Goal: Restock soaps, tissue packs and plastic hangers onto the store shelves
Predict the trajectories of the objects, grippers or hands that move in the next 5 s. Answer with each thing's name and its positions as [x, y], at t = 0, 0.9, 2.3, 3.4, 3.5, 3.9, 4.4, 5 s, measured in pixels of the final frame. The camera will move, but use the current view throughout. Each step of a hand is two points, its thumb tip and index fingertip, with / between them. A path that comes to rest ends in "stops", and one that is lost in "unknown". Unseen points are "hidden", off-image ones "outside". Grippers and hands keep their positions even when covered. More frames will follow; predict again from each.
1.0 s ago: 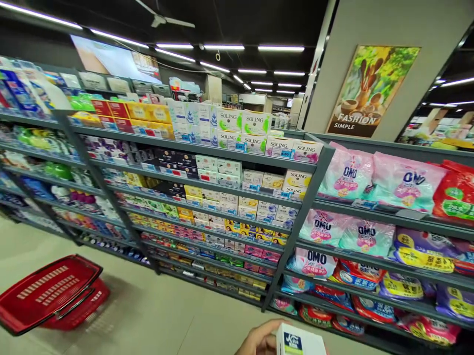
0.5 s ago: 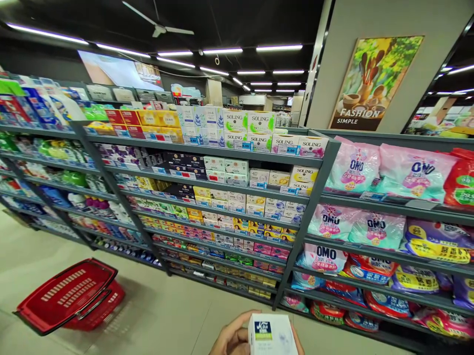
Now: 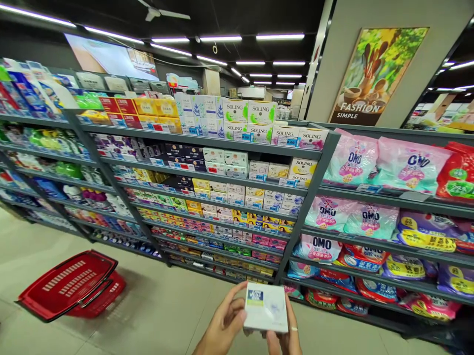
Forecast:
white soap box with navy and green logo: [266, 308] [255, 260] [233, 234] [250, 231] [250, 229] [246, 227] [242, 222] [241, 223]
left hand: [243, 307]/[249, 277] [233, 265]/[236, 237] [218, 231]/[220, 221] [238, 228]/[237, 221] [239, 230]/[235, 223] [232, 224]/[232, 220] [231, 220]/[233, 211] [229, 223]/[230, 213]

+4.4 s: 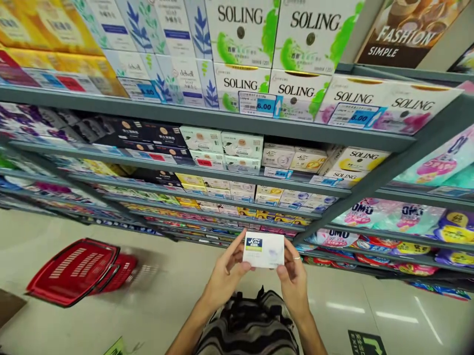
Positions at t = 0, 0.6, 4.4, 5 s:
white soap box with navy and green logo: [264, 249] [261, 249] outside outside
left hand: [250, 258]/[246, 227] [246, 259]/[242, 230] outside outside
right hand: [279, 261]/[282, 237] [275, 261]/[279, 238] outside outside

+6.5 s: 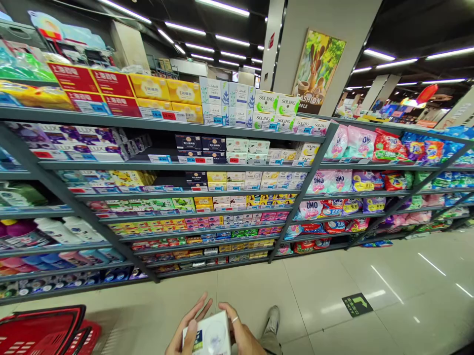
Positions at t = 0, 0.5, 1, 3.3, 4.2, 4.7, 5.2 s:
white soap box with navy and green logo: [207, 337] [210, 336] [249, 288] [158, 147] stops
small white and pale pink soap box: [276, 155] [276, 155] [276, 155] [277, 153] [288, 179] [279, 243] [282, 243]
right hand: outside/[214, 304] outside/[218, 305] [262, 293]/[255, 269] [277, 154]/[274, 148] [291, 186]/[297, 177] [283, 244]/[284, 237] [286, 245]/[285, 237]

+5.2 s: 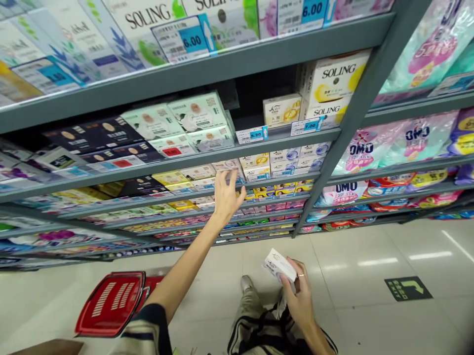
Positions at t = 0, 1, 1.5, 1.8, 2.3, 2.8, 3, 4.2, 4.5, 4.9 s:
small white and pale pink soap box: [280, 267] [276, 271] [275, 271] [274, 273] [264, 230] [223, 171] stops
left hand: [242, 187]/[236, 170] [242, 179]/[235, 167] [243, 179]/[234, 166] [242, 178]/[233, 166] [239, 218]/[241, 209] [212, 180]/[213, 169] [211, 180]/[211, 169] [210, 177]/[209, 165] [217, 183]/[208, 167] [220, 183]/[215, 167]
right hand: [284, 275]/[286, 260] [280, 279]/[281, 264] [279, 279]/[281, 264] [279, 279]/[279, 264] [269, 237]/[275, 223] [235, 178]/[227, 168] [233, 176]/[223, 166] [236, 170]/[234, 160] stops

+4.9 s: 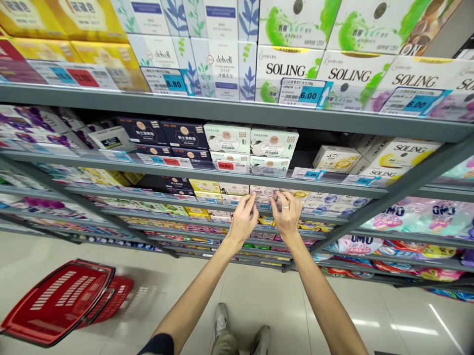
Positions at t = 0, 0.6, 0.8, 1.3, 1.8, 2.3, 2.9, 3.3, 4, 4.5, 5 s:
left hand: [254, 207]/[257, 190] [253, 211]/[253, 199] [260, 214]/[249, 198] [264, 215]/[250, 199] [266, 216]/[249, 198] [267, 212]/[249, 197] [265, 213]/[251, 198] [267, 214]/[249, 198] [265, 212]/[249, 196] [265, 211]/[249, 195] [262, 208]/[250, 195]
right hand: [273, 199]/[277, 191] [271, 209]/[270, 203] [272, 211]/[271, 204] [270, 212]/[274, 201] stops

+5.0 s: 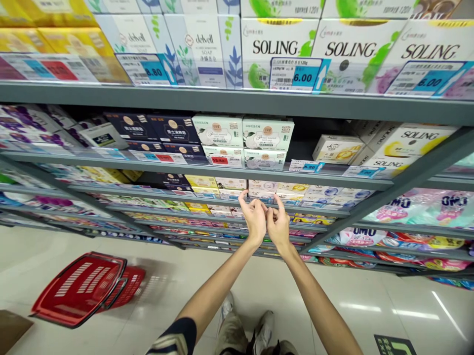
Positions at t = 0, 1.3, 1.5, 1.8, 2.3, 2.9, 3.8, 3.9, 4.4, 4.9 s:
small white and pale pink soap box: [261, 187] [261, 188] [261, 188] [261, 188] [262, 188] [263, 207] [240, 258] [240, 266] [243, 275] [239, 286]
small white and pale pink soap box: hidden hidden hidden hidden hidden [260, 185] [256, 186] [258, 186] [259, 185] [252, 232]
left hand: [259, 202]/[247, 189] [258, 208]/[247, 190] [259, 208]/[248, 191] [258, 208]/[248, 191] [258, 203]/[246, 185] [252, 219]/[252, 215] [231, 262]/[233, 254] [230, 269]/[233, 261] [232, 277]/[235, 269] [231, 284]/[235, 280]
right hand: [270, 210]/[274, 195] [269, 208]/[275, 194] [269, 208]/[274, 194] [269, 207]/[272, 195] [271, 198]/[278, 184] [275, 208]/[280, 215] [261, 205]/[256, 190] [259, 202]/[255, 187] [260, 198]/[257, 191] [262, 242]/[255, 233]

